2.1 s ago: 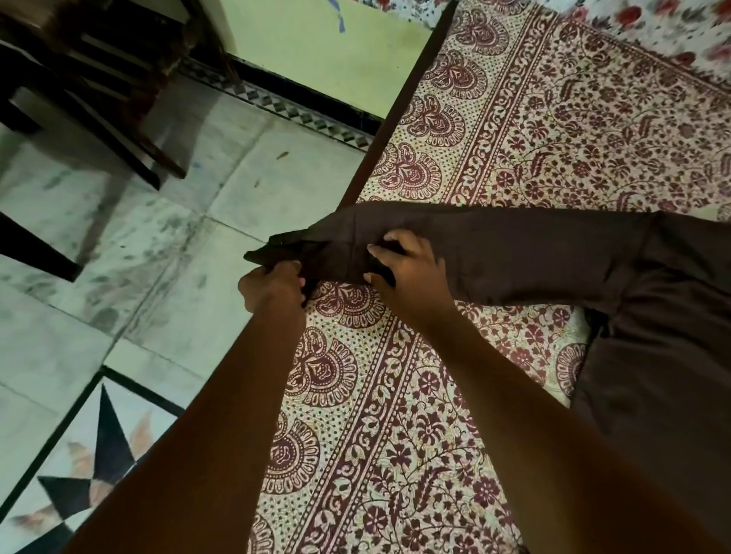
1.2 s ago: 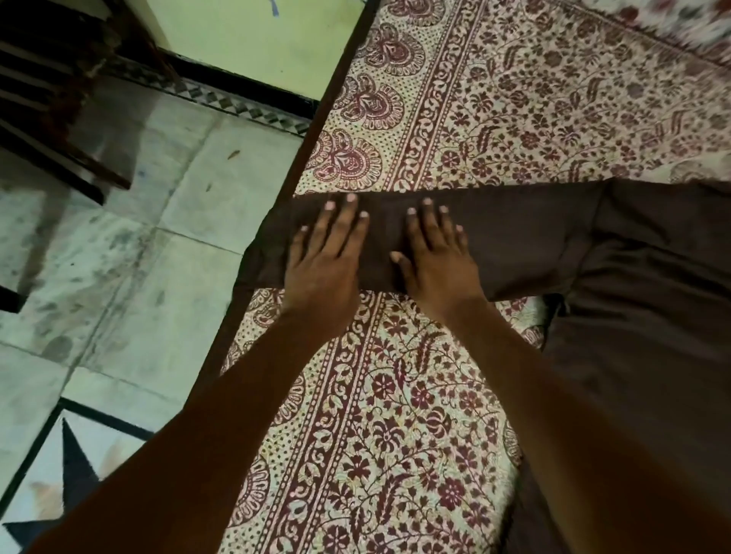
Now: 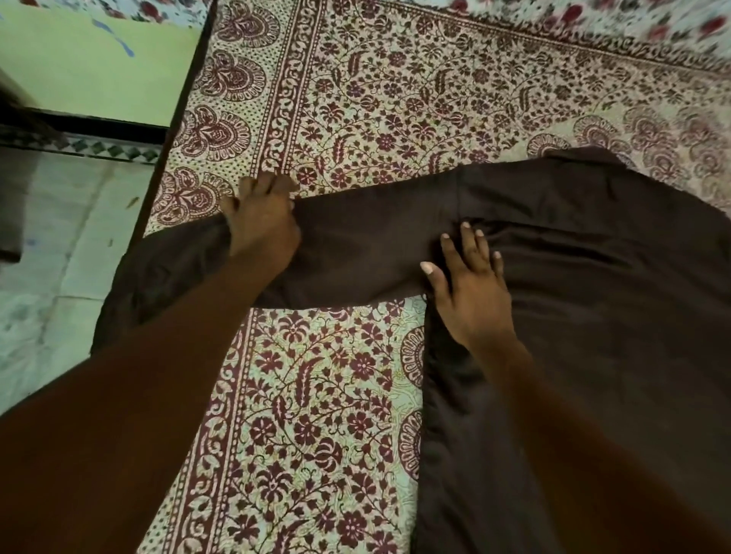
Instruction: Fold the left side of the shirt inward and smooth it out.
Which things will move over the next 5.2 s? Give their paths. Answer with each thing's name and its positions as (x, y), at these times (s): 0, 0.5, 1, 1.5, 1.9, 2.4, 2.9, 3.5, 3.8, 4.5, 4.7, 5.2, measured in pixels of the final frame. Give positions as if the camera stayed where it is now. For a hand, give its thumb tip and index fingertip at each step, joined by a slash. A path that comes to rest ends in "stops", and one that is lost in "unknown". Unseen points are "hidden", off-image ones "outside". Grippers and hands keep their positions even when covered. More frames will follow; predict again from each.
dark brown long-sleeved shirt: (611, 377) (597, 383) (584, 386) (576, 391) (576, 398) (576, 398) (576, 398) (576, 398) (576, 398) (591, 416) (599, 426) (599, 457)
left hand: (281, 214)/(286, 189) (374, 192)/(365, 174) (472, 149)/(461, 152) (503, 236)/(496, 207) (477, 239)/(479, 198) (484, 235)/(480, 202) (423, 422)/(411, 372) (419, 428)/(413, 376) (431, 437)/(408, 407) (434, 540)/(415, 512) outside/(422, 519) outside/(489, 509)
right hand: (431, 262)/(447, 235) (466, 278)/(490, 250) (509, 283)/(527, 255) (516, 282)/(533, 255) (529, 272)/(571, 251) (513, 426)/(534, 379) (467, 401)/(460, 351) (457, 416)/(451, 365) (496, 512)/(494, 453) (474, 511)/(489, 454) (454, 501)/(460, 447) (526, 500)/(556, 455)

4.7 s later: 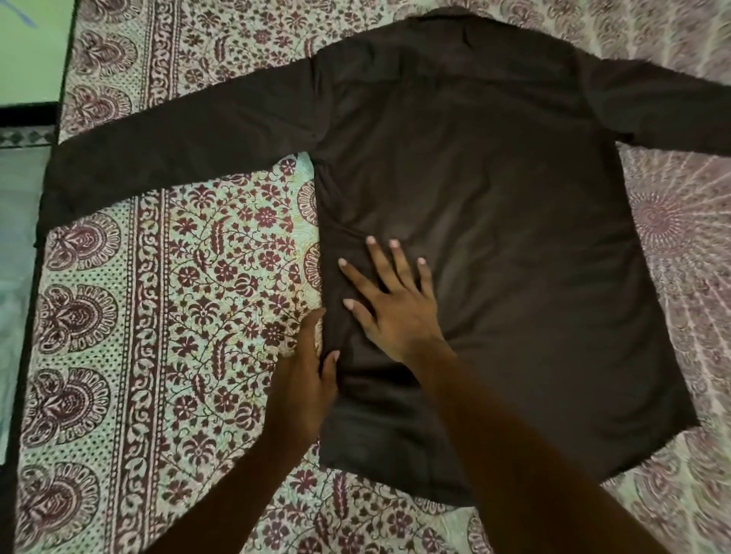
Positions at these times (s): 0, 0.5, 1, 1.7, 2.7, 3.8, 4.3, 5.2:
left hand: (336, 349)/(322, 307) (401, 387)/(376, 291) (405, 337)/(389, 258) (393, 316)/(343, 230) (513, 442)/(506, 376) (429, 457)/(390, 401) (431, 329)/(402, 281) (394, 427)/(373, 373)
right hand: (355, 299)/(354, 260) (408, 283)/(430, 247) (502, 326)/(538, 300) (488, 293)/(512, 256) (648, 369)/(692, 358) (621, 411)/(661, 386) (512, 268)/(520, 230) (441, 356)/(448, 306)

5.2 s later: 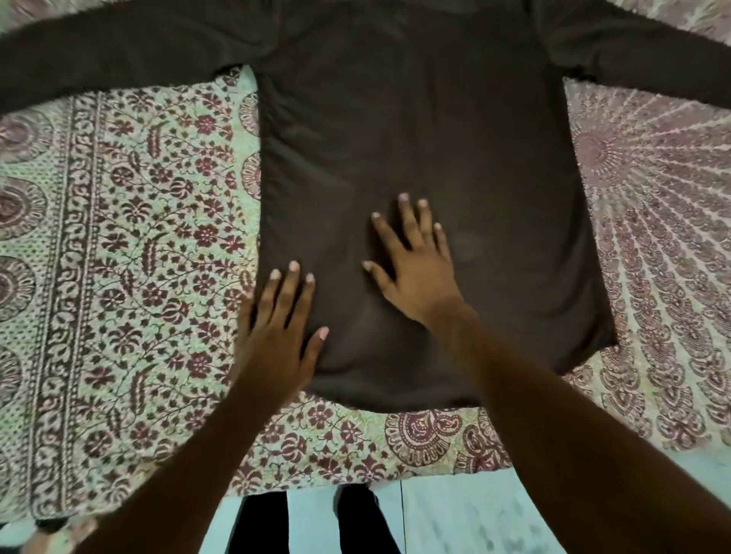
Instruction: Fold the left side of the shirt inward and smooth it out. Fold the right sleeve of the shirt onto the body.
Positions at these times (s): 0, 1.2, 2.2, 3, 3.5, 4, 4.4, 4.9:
dark brown long-sleeved shirt: (420, 171) (420, 171) (324, 91) (434, 176) (406, 209) (391, 209) (391, 202) (424, 191)
left hand: (319, 326)/(302, 275) (87, 129)/(44, 82) outside (211, 83)/(174, 17) (339, 40)/(332, 24) (463, 53)/(456, 32) (486, 72)/(488, 43) (366, 61)/(345, 41)
right hand: (370, 263)/(380, 217) (179, 142)/(185, 88) outside outside/(282, 6) outside (632, 19)/(659, 16) (551, 36)/(554, 19) (433, 36)/(437, 35)

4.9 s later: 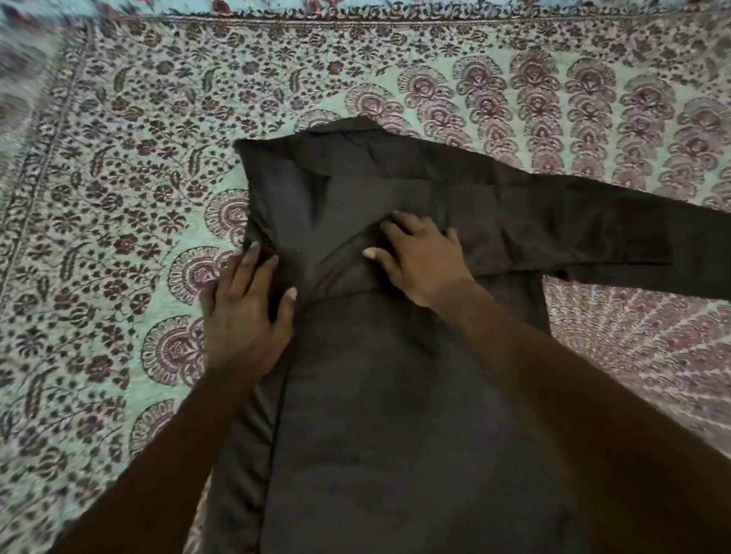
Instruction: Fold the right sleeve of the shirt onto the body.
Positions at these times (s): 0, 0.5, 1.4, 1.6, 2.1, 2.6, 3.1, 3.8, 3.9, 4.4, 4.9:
dark brown long-sleeved shirt: (394, 360) (434, 347) (434, 350) (443, 352) (437, 341) (431, 346) (429, 337) (425, 333) (429, 334) (439, 329) (447, 322)
left hand: (288, 290)/(268, 260) (265, 324)/(248, 278) (265, 328)/(235, 280) (263, 328)/(235, 280) (251, 432)/(234, 380) outside outside outside outside outside outside
right hand: (372, 249)/(384, 232) (242, 164)/(262, 150) (262, 152)/(251, 134) (249, 224)/(252, 210) (265, 331)/(269, 295) outside/(261, 494) outside outside outside outside/(231, 507) (262, 438)/(255, 380)

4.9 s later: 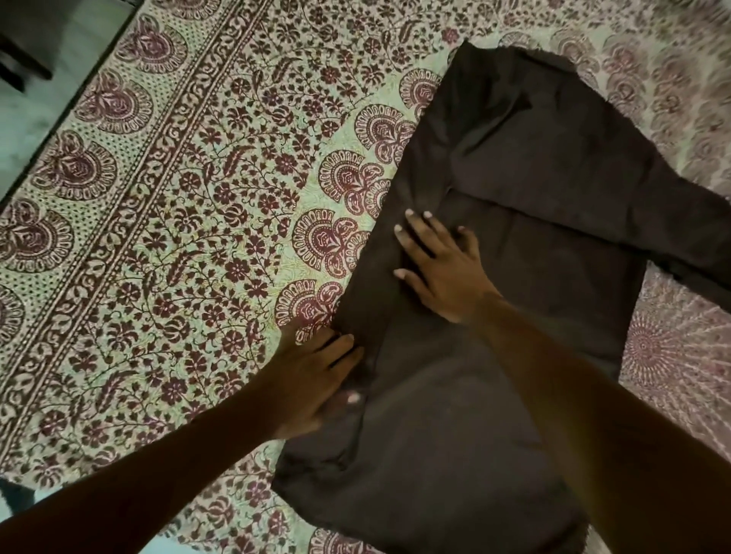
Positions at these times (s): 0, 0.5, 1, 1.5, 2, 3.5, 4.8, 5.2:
dark brown long-sleeved shirt: (503, 291) (503, 291) (503, 291) (503, 291) (503, 291) (449, 280) (473, 291) (482, 290)
left hand: (350, 398)/(356, 353) (396, 279)/(395, 221) (396, 276)/(395, 219) (394, 278)/(393, 220) (393, 277)/(393, 219) (539, 261)/(541, 208) (579, 209)/(568, 200) (428, 299)/(446, 269)
right hand: (400, 269)/(403, 228) (433, 192)/(439, 164) (434, 112)/(459, 79) (428, 91)/(453, 56) (422, 121)/(444, 86) (637, 231)/(637, 236) (592, 331)/(625, 323) (498, 416)/(532, 412)

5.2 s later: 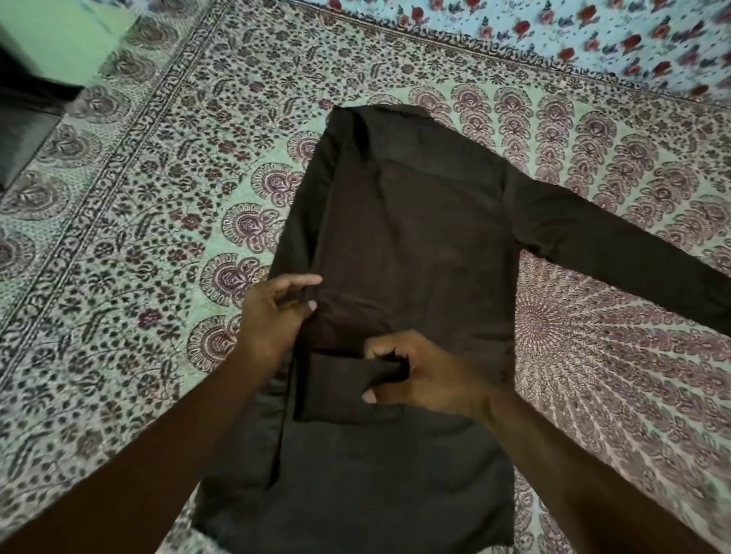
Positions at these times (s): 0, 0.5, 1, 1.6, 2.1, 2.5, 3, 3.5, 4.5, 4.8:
dark brown long-sleeved shirt: (394, 303) (395, 300) (396, 295) (413, 293) stops
left hand: (310, 309)/(319, 281) (289, 379)/(294, 336) (288, 438)/(292, 349) (281, 456)/(283, 346) (282, 457)/(282, 348) (279, 457)/(282, 347) (314, 302)/(306, 258) (313, 303)/(305, 253) stops
right hand: (364, 395)/(382, 382) (303, 458)/(309, 449) (284, 523)/(301, 475) (347, 321)/(362, 282) (338, 265)/(340, 228) (314, 304)/(308, 267) (323, 266)/(325, 227) (315, 233)/(316, 200) (310, 161)/(327, 133) (348, 272)/(358, 240)

